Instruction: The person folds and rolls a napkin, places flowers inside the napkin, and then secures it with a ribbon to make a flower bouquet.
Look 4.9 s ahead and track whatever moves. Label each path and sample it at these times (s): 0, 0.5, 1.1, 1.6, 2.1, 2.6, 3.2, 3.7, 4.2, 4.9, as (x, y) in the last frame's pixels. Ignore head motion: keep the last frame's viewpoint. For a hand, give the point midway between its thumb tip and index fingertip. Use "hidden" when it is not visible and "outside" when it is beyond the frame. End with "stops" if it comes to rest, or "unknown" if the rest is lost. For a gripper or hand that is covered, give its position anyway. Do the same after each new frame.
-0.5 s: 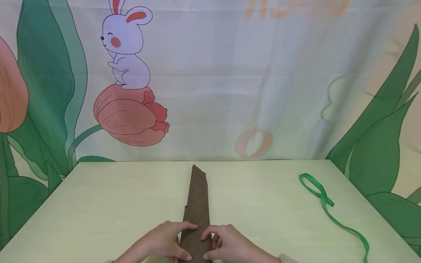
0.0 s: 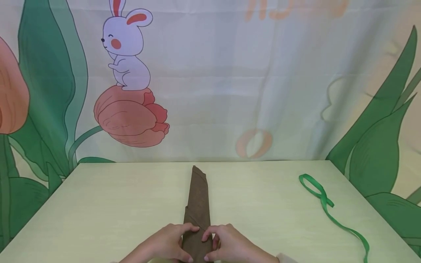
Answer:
rolled brown napkin: (198, 215) (200, 213) (215, 211) (217, 210) (220, 207) (226, 206) stops
left hand: (198, 235) (202, 227) (212, 224) (212, 216) (217, 213) (222, 212) (222, 216) (220, 220) (222, 232) (222, 239)
right hand: (204, 241) (208, 235) (218, 233) (222, 230) (224, 225) (229, 221) (229, 224) (228, 227) (232, 234) (230, 241)

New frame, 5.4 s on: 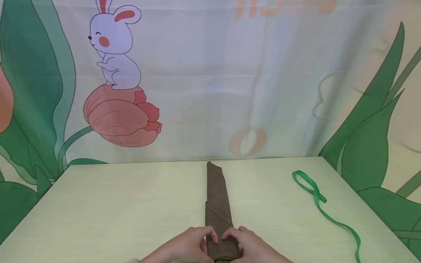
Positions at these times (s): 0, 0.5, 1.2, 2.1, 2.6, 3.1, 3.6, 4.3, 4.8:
left hand: (214, 244) (213, 242) (213, 241) (211, 242) (210, 246) (211, 248) (214, 229) (216, 202) (216, 189)

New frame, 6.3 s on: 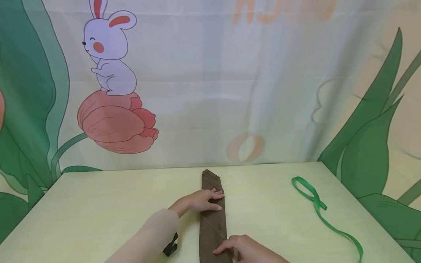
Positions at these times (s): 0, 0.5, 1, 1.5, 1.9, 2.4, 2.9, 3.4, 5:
left hand: (222, 195) (215, 182) (208, 183) (207, 226) (209, 249) (208, 250) (208, 251) (207, 251) (212, 250)
right hand: (219, 251) (219, 251) (219, 253) (221, 256) (221, 241) (217, 224) (217, 202) (232, 197) (317, 213)

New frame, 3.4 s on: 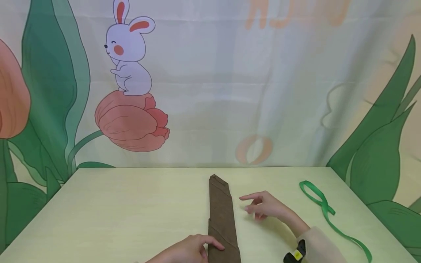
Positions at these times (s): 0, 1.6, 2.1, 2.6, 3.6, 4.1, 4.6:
green ribbon: (325, 212) (326, 213) (331, 197) (310, 171) (243, 169) (246, 163) (241, 176)
left hand: (216, 248) (220, 248) (220, 248) (221, 248) (225, 213) (225, 198) (202, 189)
right hand: (240, 197) (325, 218) (322, 193) (298, 169) (241, 167) (248, 162) (260, 169)

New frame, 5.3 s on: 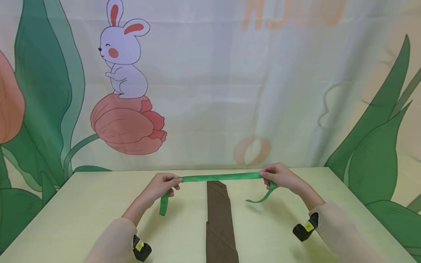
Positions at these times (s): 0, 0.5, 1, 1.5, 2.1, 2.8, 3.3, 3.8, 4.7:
green ribbon: (221, 177) (216, 169) (214, 173) (215, 176) (215, 172) (217, 177) (229, 184) (233, 204) (237, 231)
left hand: (185, 178) (184, 168) (185, 171) (184, 175) (184, 173) (184, 177) (183, 183) (181, 201) (173, 225)
right hand: (256, 173) (245, 166) (240, 167) (242, 172) (241, 168) (243, 175) (248, 181) (253, 199) (260, 225)

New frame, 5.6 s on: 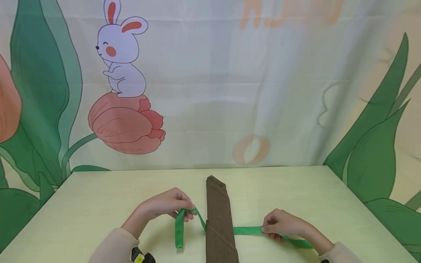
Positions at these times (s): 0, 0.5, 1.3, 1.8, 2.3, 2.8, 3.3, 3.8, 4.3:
green ribbon: (237, 231) (237, 231) (238, 231) (238, 230) (222, 210) (218, 218) stops
left hand: (195, 206) (219, 197) (239, 196) (229, 201) (199, 207) (177, 214) (186, 213) (202, 210) (205, 219)
right hand: (259, 224) (261, 224) (261, 225) (261, 223) (232, 204) (201, 197) (207, 185) (228, 193) (232, 201)

